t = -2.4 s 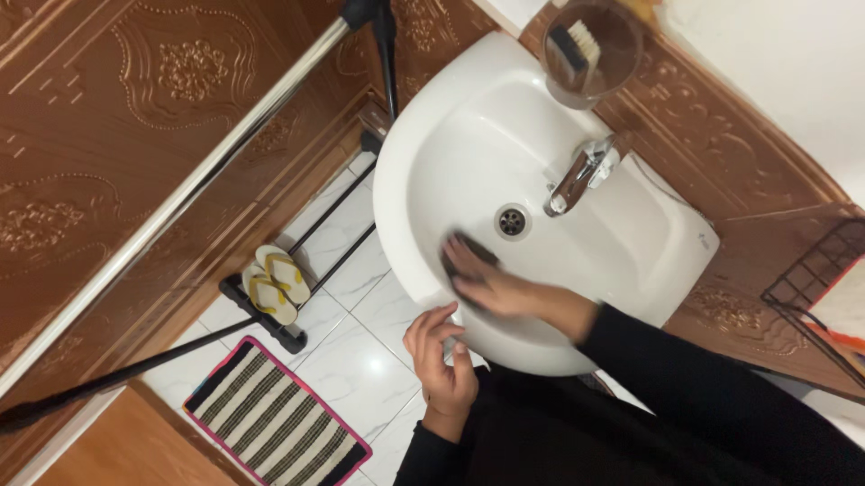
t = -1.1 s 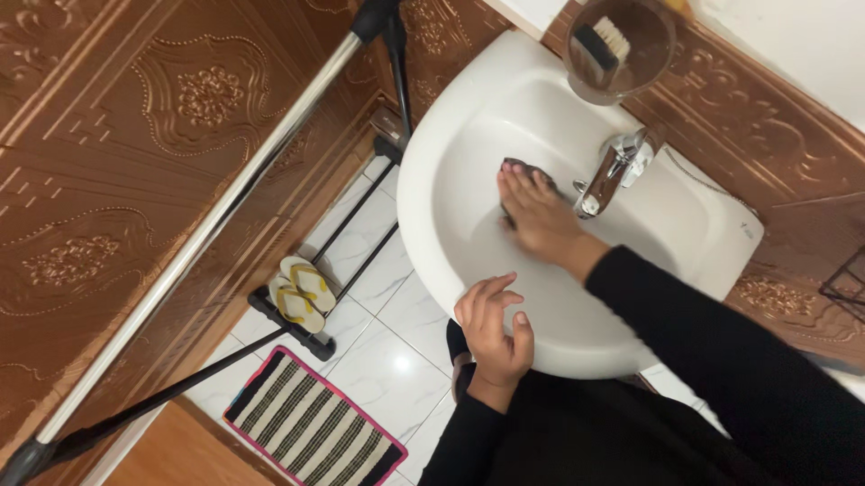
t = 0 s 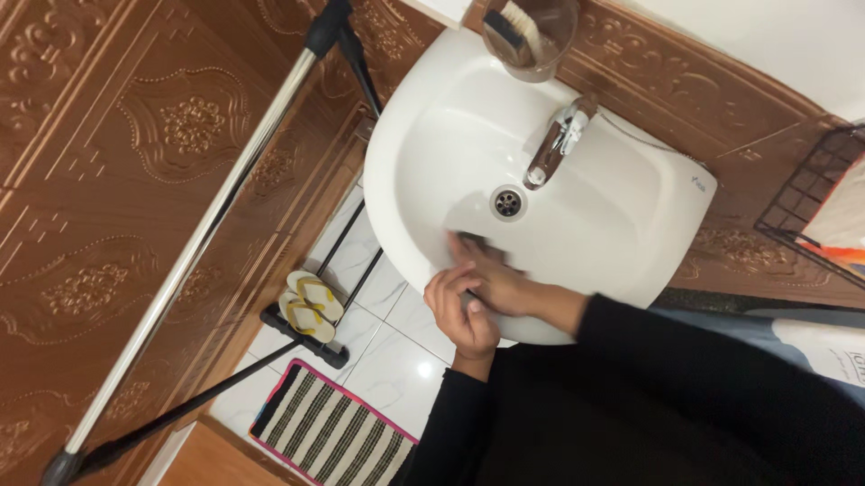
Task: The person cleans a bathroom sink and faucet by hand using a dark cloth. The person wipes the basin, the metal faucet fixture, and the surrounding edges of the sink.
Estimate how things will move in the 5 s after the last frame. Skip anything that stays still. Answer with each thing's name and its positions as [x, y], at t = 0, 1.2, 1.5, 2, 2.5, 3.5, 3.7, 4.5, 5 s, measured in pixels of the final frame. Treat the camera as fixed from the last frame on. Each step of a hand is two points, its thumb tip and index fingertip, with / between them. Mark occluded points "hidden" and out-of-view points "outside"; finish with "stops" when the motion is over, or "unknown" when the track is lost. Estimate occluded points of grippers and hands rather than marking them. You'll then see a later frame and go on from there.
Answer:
dark brown cloth: [477, 251] [702, 172] [655, 256] [400, 204] [394, 197] [394, 108] [377, 133] [404, 83] [373, 184]
left hand: [473, 295]/[475, 281] [538, 301]/[541, 287] [504, 311]/[503, 302] [427, 345]/[424, 333] [393, 325]/[389, 309] [388, 102]/[407, 97] [376, 132]/[387, 129] [396, 96]/[411, 103] [346, 184]/[393, 181]
right hand: [447, 277]/[446, 222] [637, 206]/[669, 158] [633, 296]/[616, 273] [401, 259]/[391, 242] [388, 264]/[382, 252] [450, 314]/[436, 290] [449, 314]/[436, 291] stops

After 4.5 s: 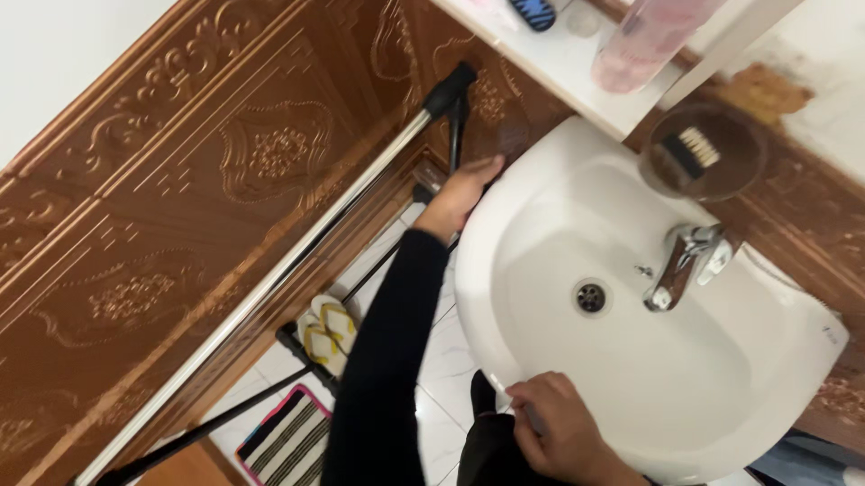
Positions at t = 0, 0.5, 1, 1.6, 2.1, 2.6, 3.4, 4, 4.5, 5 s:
dark brown cloth: [506, 149] [448, 238] [448, 273] [443, 295] [482, 375] [558, 450] [770, 385] [775, 395] [622, 478] [773, 344]
left hand: [498, 161]/[505, 167] [424, 234]/[467, 238] [422, 281]/[461, 262] [432, 310]/[460, 283] [481, 386]/[499, 348] [526, 456]/[538, 421] [693, 418]/[700, 386] [683, 431]/[700, 414] [661, 407]/[683, 402] [588, 344]/[602, 333]
right hand: [522, 412]/[513, 390] [525, 411]/[515, 390] [528, 411]/[521, 393] [554, 360]/[552, 342] [565, 365]/[562, 347] outside/[607, 447] [777, 382]/[744, 368] [796, 376]/[761, 369] [693, 456]/[651, 434] [762, 367]/[765, 334]

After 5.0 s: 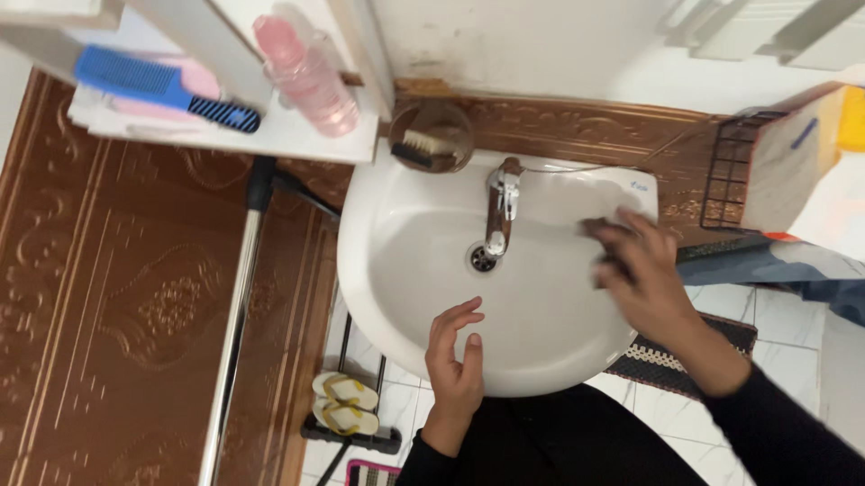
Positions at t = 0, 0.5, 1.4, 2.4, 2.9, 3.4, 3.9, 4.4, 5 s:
dark brown cloth: [611, 243] [557, 245] [443, 280] [552, 319] [533, 260] [526, 201] [545, 216] [534, 181] [545, 192]
left hand: [475, 334]/[482, 318] [489, 341]/[490, 325] [464, 334]/[465, 321] [469, 326]/[470, 315] [473, 324]/[474, 312] [513, 220]/[507, 206] [515, 211]/[498, 187] [513, 207]/[501, 183] [521, 211]/[512, 189]
right hand: [612, 267]/[603, 237] [526, 262]/[520, 256] [460, 279]/[451, 274] [558, 323]/[548, 314] [535, 252]/[513, 228] [535, 196]/[536, 170] [552, 209]/[553, 194] [544, 177]/[541, 171] [548, 201]/[545, 193]

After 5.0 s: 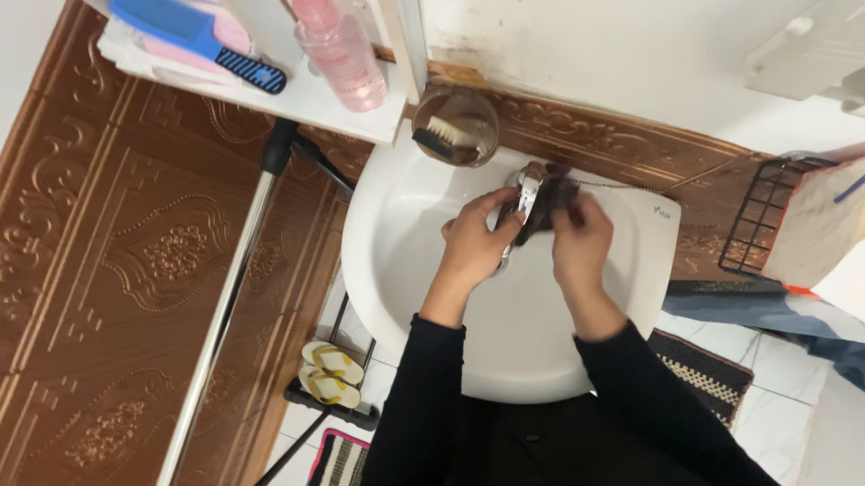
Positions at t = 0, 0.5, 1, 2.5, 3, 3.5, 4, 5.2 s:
dark brown cloth: [549, 203] [527, 283] [495, 206] [525, 176] [512, 245] [577, 195] [542, 183] [508, 182]
left hand: [521, 218]/[516, 195] [492, 238]/[490, 230] [490, 197]/[478, 181] [515, 167]/[517, 152] [496, 255]/[499, 249] [507, 246]/[495, 208] [532, 246]/[513, 202] [476, 166]/[408, 118]
right hand: [551, 212]/[550, 203] [535, 278]/[536, 258] [550, 245]/[547, 232] [550, 241]/[548, 230] [553, 246]/[555, 235] [578, 186]/[595, 172] [548, 180]/[556, 167] [504, 165]/[510, 156]

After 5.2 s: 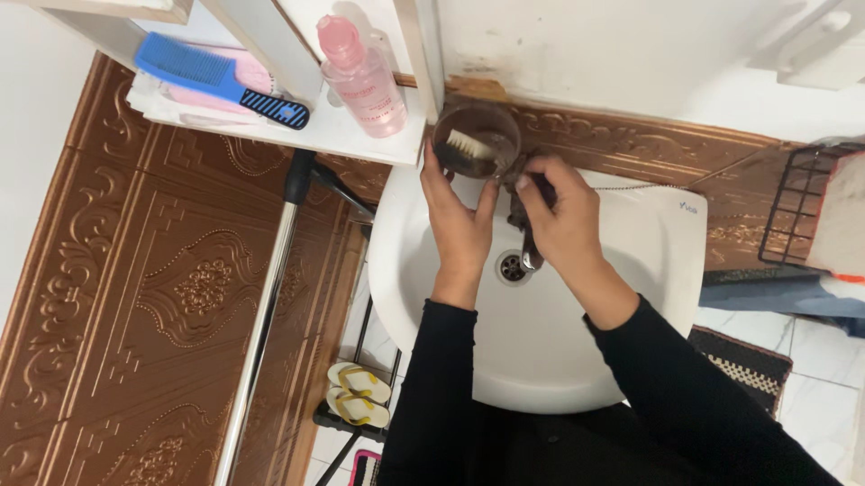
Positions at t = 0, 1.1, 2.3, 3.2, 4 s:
dark brown cloth: [527, 196] [513, 182] [462, 183] [477, 204] [498, 199]
left hand: [494, 181]/[427, 140] [474, 181]/[427, 135] [458, 182]/[439, 164] [468, 197]/[450, 182] [500, 206]/[488, 194]
right hand: [523, 180]/[528, 170] [528, 164]/[546, 161] [502, 175]/[528, 132] [514, 169]/[535, 126] [507, 170]/[533, 133]

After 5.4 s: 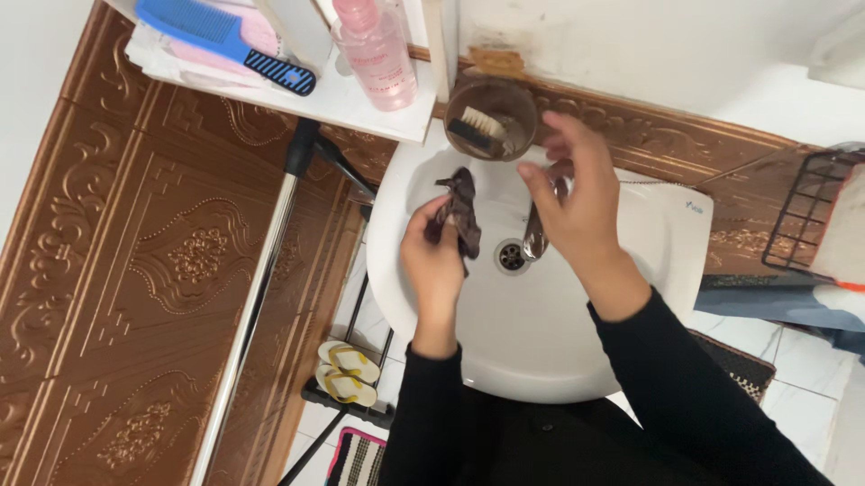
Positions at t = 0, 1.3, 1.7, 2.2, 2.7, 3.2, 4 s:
dark brown cloth: [459, 213] [639, 204] [585, 262] [512, 111] [512, 120] [487, 104] [481, 96]
left hand: [454, 218]/[451, 198] [581, 304]/[586, 283] [580, 282]/[568, 248] [503, 202]/[469, 153] [506, 209]/[471, 156] [509, 203]/[490, 153] [511, 201]/[501, 158]
right hand: [522, 167]/[549, 119] [637, 216]/[673, 197] [609, 289]/[617, 257] [496, 135]/[523, 110] [528, 159]/[556, 124] [515, 123]/[505, 99] [507, 120]/[505, 112]

